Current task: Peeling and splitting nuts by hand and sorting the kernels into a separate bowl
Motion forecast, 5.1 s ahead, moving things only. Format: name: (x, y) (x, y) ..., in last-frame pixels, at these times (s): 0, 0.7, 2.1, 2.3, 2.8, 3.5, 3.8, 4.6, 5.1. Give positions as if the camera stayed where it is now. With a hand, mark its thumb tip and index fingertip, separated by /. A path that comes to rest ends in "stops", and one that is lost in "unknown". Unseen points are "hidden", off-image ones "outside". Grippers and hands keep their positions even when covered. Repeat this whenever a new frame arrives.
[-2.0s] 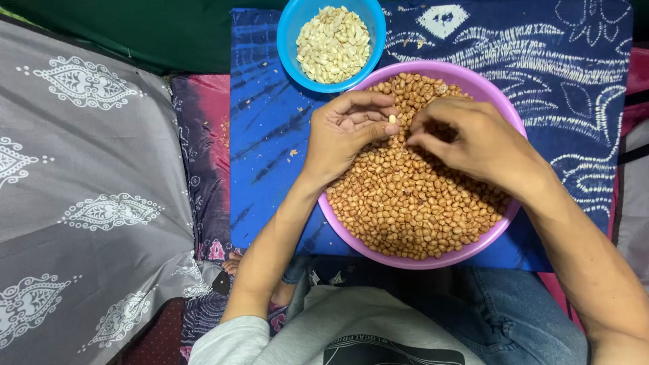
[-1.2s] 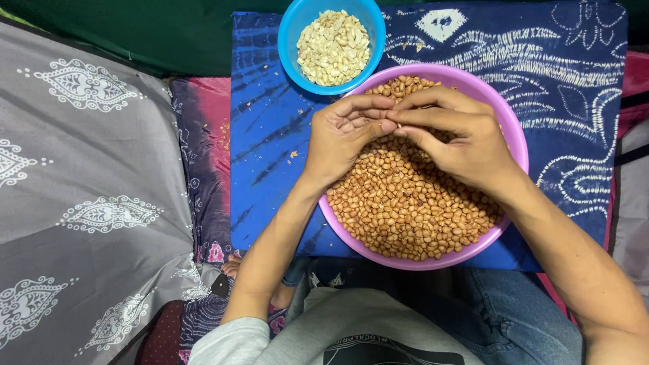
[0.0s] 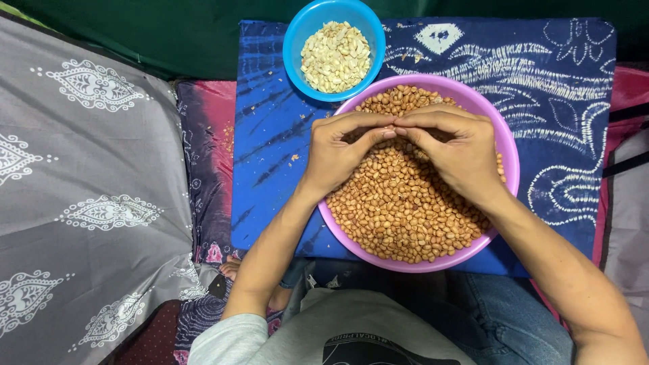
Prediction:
pale peanut kernel: (388, 122) (379, 110) hidden hidden hidden hidden hidden hidden hidden
left hand: (392, 133)/(394, 123) (371, 113)/(377, 109) (385, 160)/(367, 125) (423, 147)/(403, 105) (365, 157)/(360, 114) (439, 181)/(403, 127) (441, 154)/(406, 101) (368, 147)/(396, 121) (378, 184)/(398, 153)
right hand: (404, 129)/(401, 125) (387, 111)/(388, 99) (427, 185)/(409, 175) (446, 188)/(437, 154) (425, 186)/(414, 140) (450, 175)/(441, 150) (456, 177)/(450, 140) (433, 175)/(411, 149) (432, 172)/(413, 141)

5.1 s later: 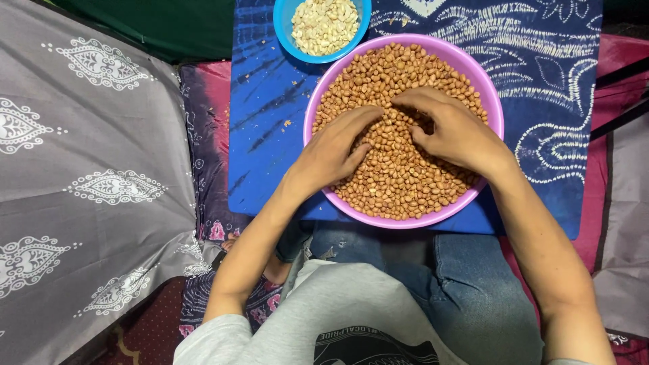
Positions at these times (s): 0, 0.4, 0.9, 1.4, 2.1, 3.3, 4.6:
pale peanut kernel: hidden hidden hidden hidden (401, 81) (396, 105) (392, 99)
left hand: (362, 146)/(381, 112) (369, 126)/(376, 99) (388, 114)/(389, 91) (403, 97)/(406, 70) (391, 95)/(400, 80) (396, 111)/(391, 98) (396, 104)/(395, 86)
right hand: (417, 132)/(397, 101) (392, 128)/(388, 115) (397, 122)/(396, 107) (412, 106)/(414, 99) (407, 90)/(408, 85) (401, 107)/(405, 108) (401, 101)/(405, 101)

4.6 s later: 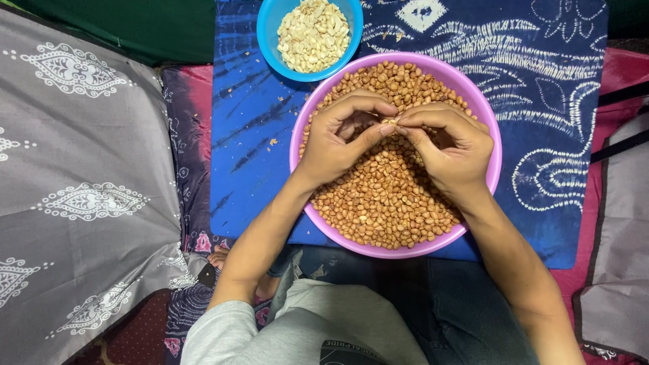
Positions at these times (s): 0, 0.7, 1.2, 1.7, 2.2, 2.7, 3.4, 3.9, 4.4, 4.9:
pale peanut kernel: (390, 122) (389, 128) (394, 131) (399, 134) (389, 117) hidden hidden hidden hidden hidden
left hand: (394, 128)/(394, 109) (384, 132)/(386, 97) (392, 140)/(391, 100) (394, 141)/(395, 115) (383, 127)/(387, 108) (390, 137)/(390, 124) (375, 128)/(371, 116) (346, 105)/(342, 96) (323, 88)/(321, 71) (353, 107)/(346, 77)
right hand: (400, 123)/(404, 124) (397, 143)/(403, 126) (397, 141)/(402, 136) (408, 120)/(405, 124) (421, 132)/(409, 134) (399, 136)/(396, 133) (384, 127)/(378, 127) (352, 107)/(343, 98) (341, 59)/(332, 54) (368, 112)/(365, 110)

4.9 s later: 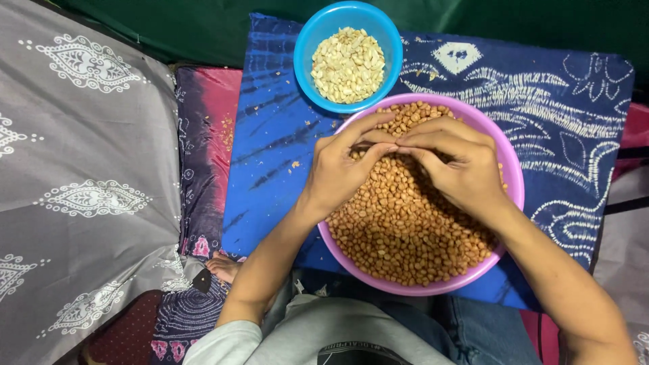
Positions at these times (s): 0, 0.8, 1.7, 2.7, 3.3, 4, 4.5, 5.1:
pale peanut kernel: hidden (414, 143) hidden hidden (418, 172) (421, 157) (445, 140) (429, 145)
left hand: (394, 142)/(393, 114) (402, 150)/(415, 149) (414, 162)/(422, 158) (419, 174)/(419, 168) (415, 163)/(421, 165) (411, 152)/(415, 147) (407, 155)/(424, 150) (416, 158)/(425, 141)
right hand: (404, 147)/(402, 145) (416, 153)/(420, 145) (425, 157)/(426, 154) (420, 169)/(424, 170) (417, 169)/(421, 167) (421, 163)/(429, 150) (446, 144)/(465, 115) (437, 150)/(454, 113)

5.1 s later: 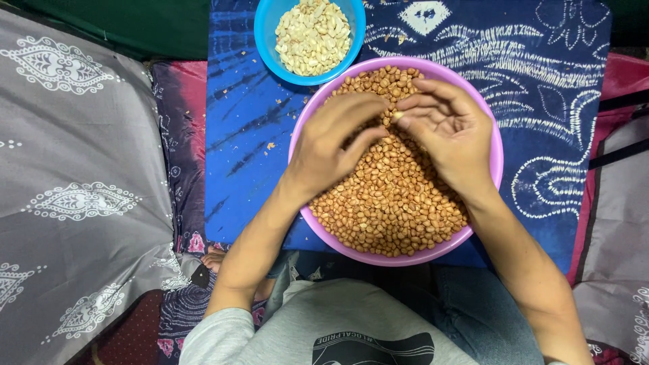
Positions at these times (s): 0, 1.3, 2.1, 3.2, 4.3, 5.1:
left hand: (382, 129)/(388, 110) (367, 118)/(370, 99) (381, 144)/(390, 133) (333, 115)/(336, 108) (344, 142)/(333, 102) (327, 152)/(320, 104)
right hand: (406, 119)/(418, 79) (403, 136)/(397, 126) (396, 138)/(405, 109) (350, 111)/(348, 96) (401, 170)/(379, 155) (397, 164)/(384, 137)

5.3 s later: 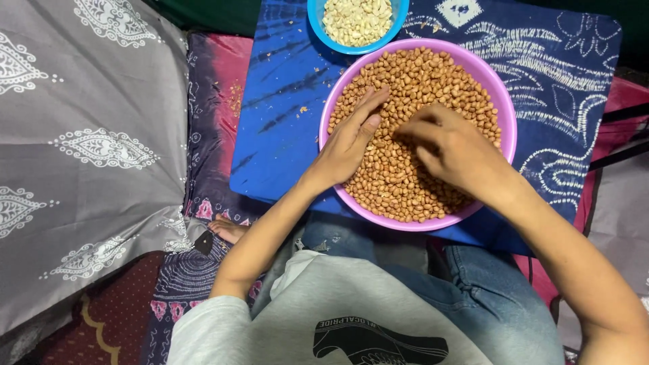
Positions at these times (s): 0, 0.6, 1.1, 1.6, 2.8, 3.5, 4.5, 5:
left hand: (377, 120)/(388, 93) (401, 165)/(411, 123) (395, 125)/(414, 103) (388, 107)/(407, 95) (385, 110)/(398, 98) (383, 104)/(392, 98) (400, 113)/(411, 107) (407, 108)/(410, 94)
right hand: (422, 151)/(400, 130) (451, 151)/(438, 101) (433, 138)/(427, 95) (447, 120)/(427, 83) (417, 115)/(408, 100) (407, 123)/(401, 112) (412, 120)/(414, 117) (411, 115)/(414, 109)

